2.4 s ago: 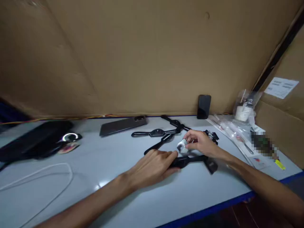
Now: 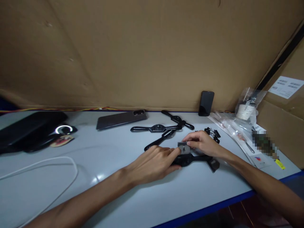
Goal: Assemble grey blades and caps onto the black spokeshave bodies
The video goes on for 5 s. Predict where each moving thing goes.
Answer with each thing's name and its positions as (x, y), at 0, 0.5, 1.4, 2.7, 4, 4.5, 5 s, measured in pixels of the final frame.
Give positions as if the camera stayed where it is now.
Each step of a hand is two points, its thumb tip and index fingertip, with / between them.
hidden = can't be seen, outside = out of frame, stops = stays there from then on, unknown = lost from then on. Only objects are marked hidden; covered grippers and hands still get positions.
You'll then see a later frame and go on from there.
grey slotted blade: (184, 149) (184, 162) (184, 163) (184, 163) hidden hidden hidden
black spokeshave cap: hidden hidden hidden (200, 135) (182, 161) (184, 162) (185, 163)
small silver thumbscrew: hidden (192, 135) (192, 135) (192, 135) (192, 135) (191, 134) (191, 144)
right hand: (186, 143)/(182, 144) (187, 153)/(184, 155) (189, 140)/(188, 142) (196, 140)/(197, 134) (189, 163)/(185, 168) (192, 134)/(191, 133) (190, 145)/(187, 147)

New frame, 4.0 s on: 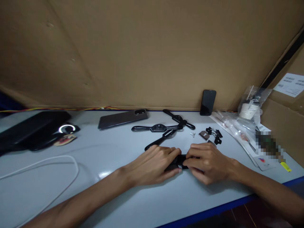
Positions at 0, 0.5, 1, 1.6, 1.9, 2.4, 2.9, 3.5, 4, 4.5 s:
small silver thumbscrew: (193, 134) (193, 134) (192, 145) hidden hidden hidden (186, 163) (185, 162) (184, 164) (184, 166)
right hand: (189, 164)/(186, 169) (193, 134)/(192, 132) (191, 145)/(188, 147) (184, 159)/(184, 166) (185, 163)/(185, 170) (185, 163)/(183, 166) (186, 168)/(184, 163) (187, 161)/(183, 158) (183, 163)/(189, 170) (190, 161)/(181, 170)

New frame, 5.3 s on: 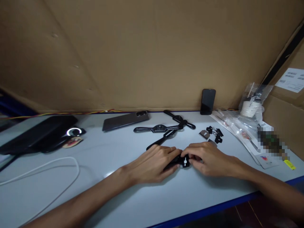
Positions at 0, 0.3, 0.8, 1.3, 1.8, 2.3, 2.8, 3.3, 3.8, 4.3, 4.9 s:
left hand: (177, 164)/(177, 161) (176, 163)/(179, 160) (177, 163)/(177, 161) (177, 161)/(177, 161) (177, 162)/(176, 162) (177, 161)/(177, 161) (177, 162)/(179, 160) (177, 161)/(176, 162) (177, 162)/(177, 161) (177, 162)/(178, 160) (182, 169)/(179, 159)
right hand: (191, 160)/(180, 159) (186, 167)/(186, 158) (182, 164)/(186, 163) (188, 163)/(178, 160) (180, 164)/(186, 163) (186, 160)/(189, 166) (185, 161)/(181, 157) (189, 161)/(178, 165) (189, 163)/(179, 163) (184, 162)/(183, 167) (185, 159)/(181, 159)

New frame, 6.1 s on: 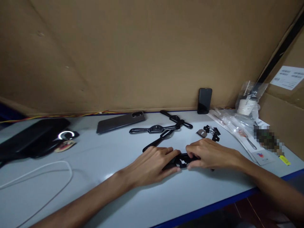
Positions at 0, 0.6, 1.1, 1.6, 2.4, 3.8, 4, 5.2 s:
right hand: (188, 168)/(192, 161) (187, 164)/(190, 165) (186, 155)/(186, 161) (182, 156)/(184, 161) (181, 159)/(191, 168) (183, 155)/(193, 164) (182, 159)/(191, 168) (182, 164)/(185, 163)

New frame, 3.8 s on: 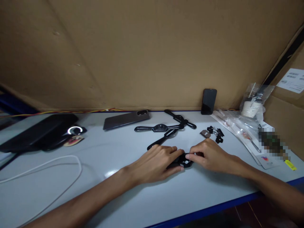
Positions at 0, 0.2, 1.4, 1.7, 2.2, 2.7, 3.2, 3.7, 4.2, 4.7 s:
grey-backed smartphone: (126, 120) (126, 120) (126, 120) (126, 120) (132, 117) (129, 118) (125, 113) (121, 114) (142, 118) (178, 125)
left hand: (182, 167)/(181, 158) (182, 167)/(181, 158) (182, 165)/(177, 160) (181, 164)/(176, 161) (138, 115)/(138, 111) (132, 123)/(132, 111) (125, 113)/(128, 113) (120, 110)/(118, 113) unknown
right hand: (187, 155)/(197, 165) (186, 158)/(195, 168) (185, 164)/(188, 162) (183, 162)/(187, 162) (184, 159)/(188, 161) (185, 158)/(188, 161) (184, 158)/(188, 161) (185, 158)/(188, 160) (185, 161)/(187, 161) (188, 132)/(185, 117)

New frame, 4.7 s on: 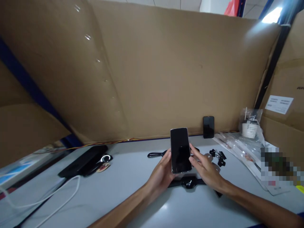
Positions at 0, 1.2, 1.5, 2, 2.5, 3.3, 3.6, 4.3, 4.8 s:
grey-backed smartphone: (181, 150) (184, 152) (184, 153) (183, 153) (183, 154) (135, 129) (122, 136) (128, 134) (129, 136)
left hand: (174, 152)/(179, 146) (177, 155)/(184, 148) (177, 155)/(184, 149) (176, 155)/(182, 145) (176, 151)/(187, 149) (142, 131)/(142, 128) (133, 138)/(121, 137) (139, 137)/(118, 134) (172, 153)/(172, 148)
right hand: (189, 155)/(187, 142) (186, 169)/(186, 157) (187, 159)/(185, 159) (186, 161)/(184, 157) (192, 150)/(187, 155) (192, 151)/(186, 155) (197, 147)/(195, 153) (211, 134)/(211, 140) (205, 151)/(205, 154)

